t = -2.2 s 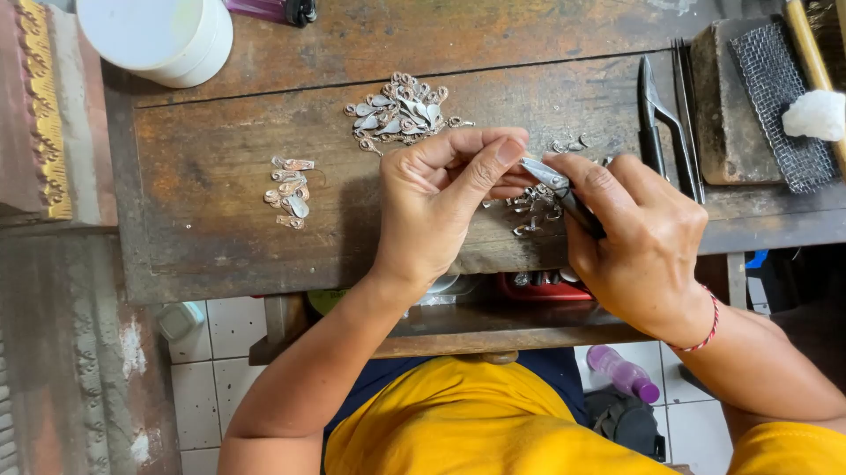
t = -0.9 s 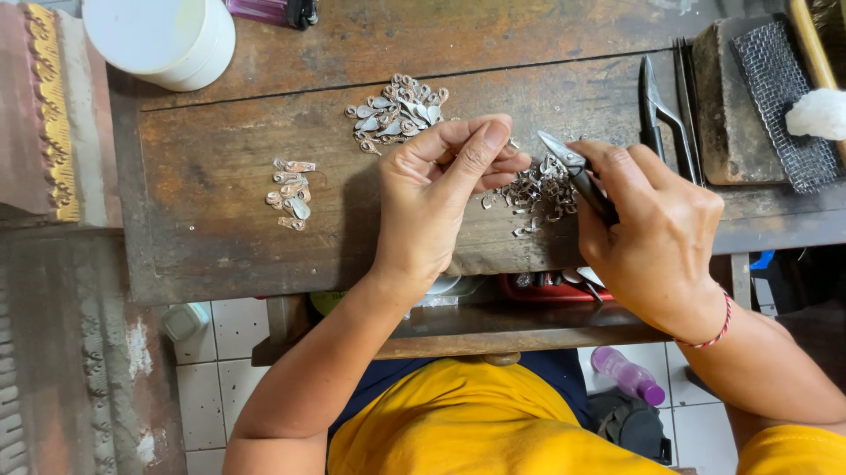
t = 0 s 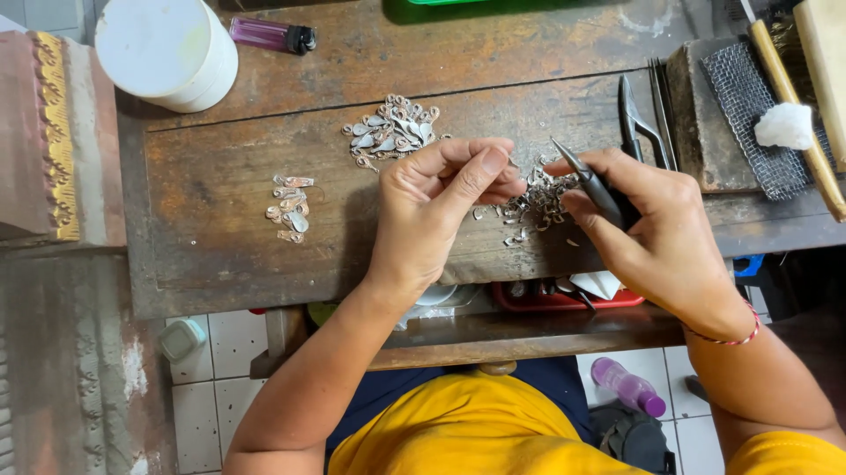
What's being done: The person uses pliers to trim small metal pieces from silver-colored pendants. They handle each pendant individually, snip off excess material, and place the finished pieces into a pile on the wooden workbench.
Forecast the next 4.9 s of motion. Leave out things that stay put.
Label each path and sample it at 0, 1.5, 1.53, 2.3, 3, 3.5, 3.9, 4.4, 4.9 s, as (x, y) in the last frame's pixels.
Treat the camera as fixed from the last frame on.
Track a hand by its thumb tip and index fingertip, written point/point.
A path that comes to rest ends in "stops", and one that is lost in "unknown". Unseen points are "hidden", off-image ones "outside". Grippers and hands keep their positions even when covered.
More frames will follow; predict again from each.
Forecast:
black-handled cutting pliers: (594, 189) (703, 141) (707, 140) (611, 196) (575, 197) (563, 194) stops
small silver teardrop pendant: (512, 161) (533, 181) (533, 182) (547, 190) (505, 159) (505, 154) (509, 159) stops
left hand: (497, 161)/(507, 148) (542, 197)/(548, 178) (538, 195)/(540, 171) (547, 204)/(530, 173) (499, 165)/(509, 151) (506, 173)/(511, 148) (511, 180)/(512, 155) (511, 183)/(517, 160) (511, 181)/(516, 162)
right hand: (569, 199)/(551, 174) (639, 174)/(644, 154) (643, 169)/(650, 151) (576, 190)/(567, 188) (600, 184)/(560, 150) (572, 172)/(548, 144) (574, 177)/(548, 143) (584, 181)/(548, 158) (574, 183)/(550, 163)

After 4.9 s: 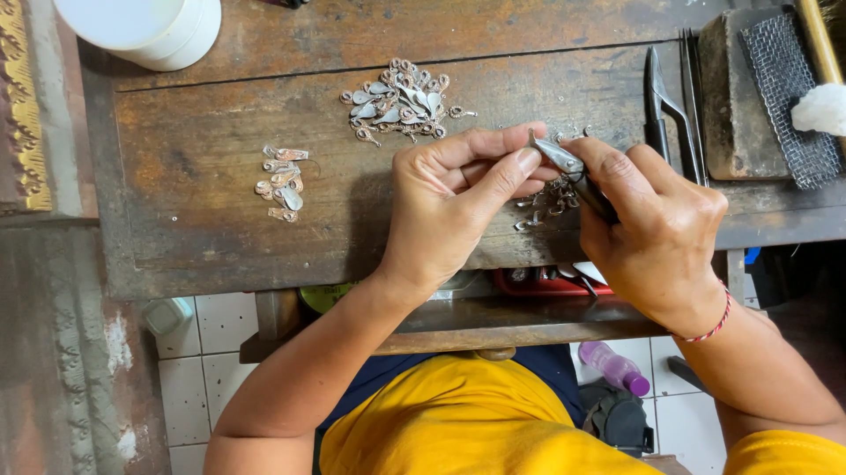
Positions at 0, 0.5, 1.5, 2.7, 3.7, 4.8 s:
black-handled cutting pliers: (583, 183) (581, 184) (616, 153) (625, 149) (625, 172) outside
small silver teardrop pendant: (533, 139) (529, 139) (512, 119) (529, 130) (536, 125) hidden
left hand: (531, 159)/(537, 138) (530, 156)/(540, 133) (503, 142)/(514, 103) (530, 150)/(529, 129) (521, 153)/(531, 119) (638, 262)/(649, 203)
right hand: (596, 164)/(571, 141) (597, 177)/(567, 147) (622, 154)/(598, 103) (613, 135)/(607, 98) (594, 158)/(588, 133) (844, 79)/outside

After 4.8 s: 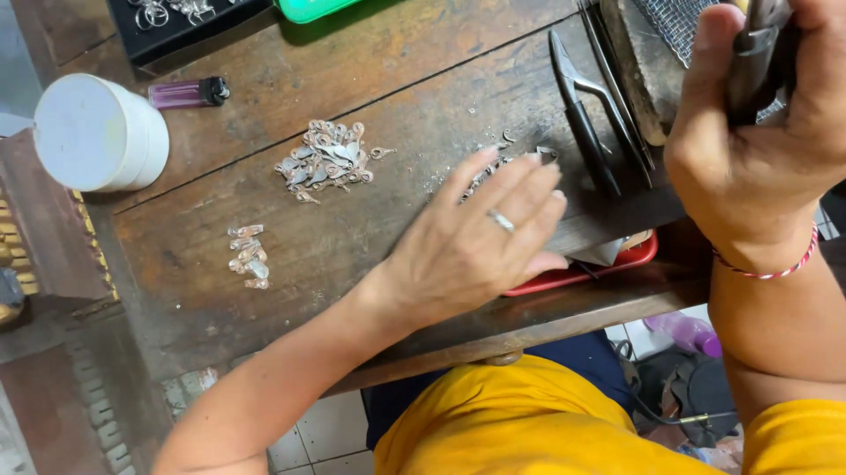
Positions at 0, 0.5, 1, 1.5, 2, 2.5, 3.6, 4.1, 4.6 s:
black-handled cutting pliers: (756, 59) (734, 64) (613, 149) (536, 204) (439, 171) (458, 217) (466, 226) (459, 231) (458, 230)
small silver scrollwork pendant: hidden hidden hidden (226, 238) (332, 158) (362, 189) (377, 204) (357, 195) (360, 194)
left hand: (573, 255)/(559, 198) (547, 151)/(546, 158) (142, 226)/(155, 220) (225, 242)/(213, 251) (337, 187)/(325, 157) (365, 214)/(346, 198) (376, 220)/(366, 206) (355, 207)/(337, 180) (363, 212)/(352, 187)
right hand: (720, 19)/outside (710, 24)/outside (609, 226)/(618, 226) (493, 227)/(496, 198) (415, 219)/(411, 193) (436, 254)/(415, 232) (437, 254)/(441, 259) (439, 264)/(440, 269) (434, 263)/(428, 259)

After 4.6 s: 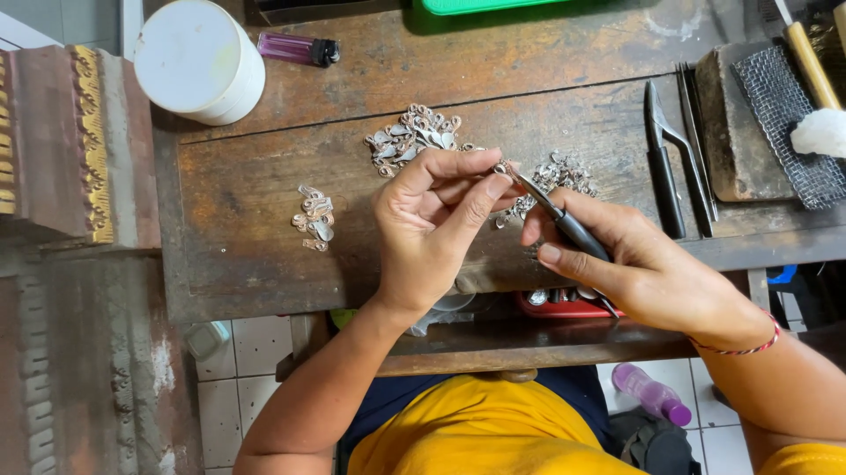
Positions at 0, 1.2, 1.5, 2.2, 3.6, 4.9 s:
black-handled cutting pliers: (570, 227) (571, 230) (574, 232) (575, 235) (569, 235) (559, 243)
small silver scrollwork pendant: (504, 170) (506, 172) (511, 175) (515, 174) (516, 179) (512, 187)
left hand: (502, 187)/(496, 163) (505, 192)/(500, 164) (507, 195)/(503, 168) (526, 203)/(509, 169) (513, 195)/(507, 171) (500, 194)/(501, 195)
right hand: (540, 253)/(528, 249) (541, 256)/(535, 261) (544, 258)/(539, 265) (541, 265)/(532, 269) (538, 265)/(531, 266) (528, 269)/(525, 276)

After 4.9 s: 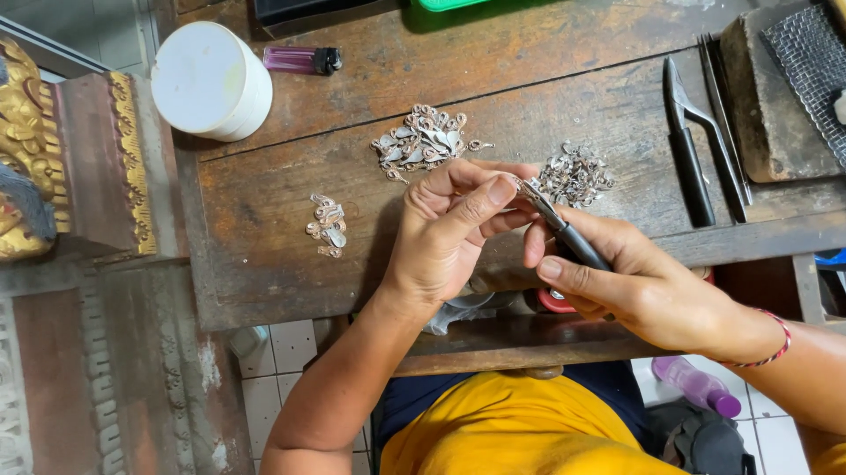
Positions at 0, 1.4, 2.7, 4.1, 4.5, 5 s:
black-handled cutting pliers: (570, 237) (577, 232) (785, 249) (631, 204) (654, 126) (642, 115)
small silver scrollwork pendant: (514, 183) (522, 190) hidden (558, 199) (583, 145) (575, 126)
left hand: (503, 192)/(503, 193) (505, 195)/(505, 194) (566, 192)/(566, 193) (553, 211)/(540, 209) outside unknown
right hand: (537, 266)/(536, 273) (556, 275)/(547, 268) (742, 247)/(707, 221) (572, 205)/(572, 202) (596, 141)/(606, 143) (598, 131)/(612, 132)

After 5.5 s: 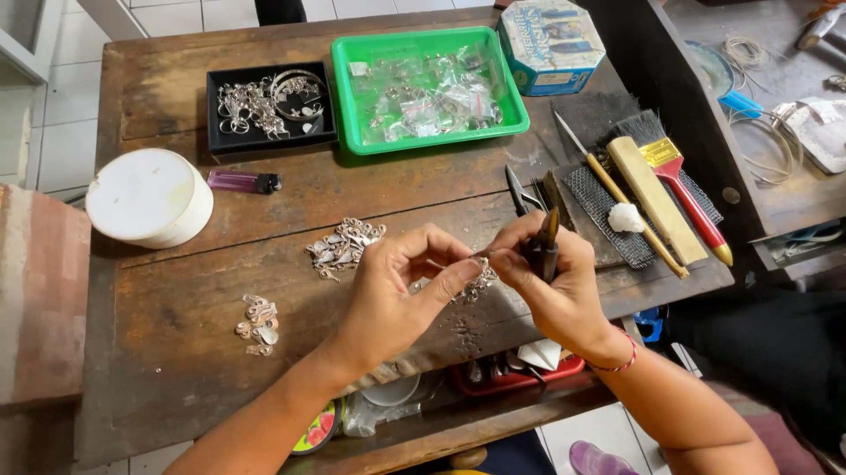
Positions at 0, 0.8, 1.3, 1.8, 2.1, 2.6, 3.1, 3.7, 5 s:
black-handled cutting pliers: (546, 247) (543, 273) (535, 229) (493, 275) (491, 280) (528, 245) (518, 250) (501, 258) (490, 280)
small silver scrollwork pendant: (481, 256) (482, 275) (448, 243) (434, 231) (432, 234) (451, 253) (452, 248) (441, 242) (447, 246)
left hand: (481, 271)/(476, 266) (482, 280)/(474, 274) (436, 239)/(432, 242) (441, 248)/(427, 225) (443, 250)/(422, 227) (454, 258)/(443, 242) (456, 259)/(441, 246) (446, 252)/(442, 233) (448, 261)/(449, 238)
right hand: (494, 255)/(495, 263) (493, 276)/(492, 278) (513, 264)/(506, 248) (474, 295)/(466, 288) (473, 302)/(466, 296) (509, 278)/(499, 258) (505, 271)/(492, 261) (477, 282)/(477, 272) (468, 301)/(460, 287)

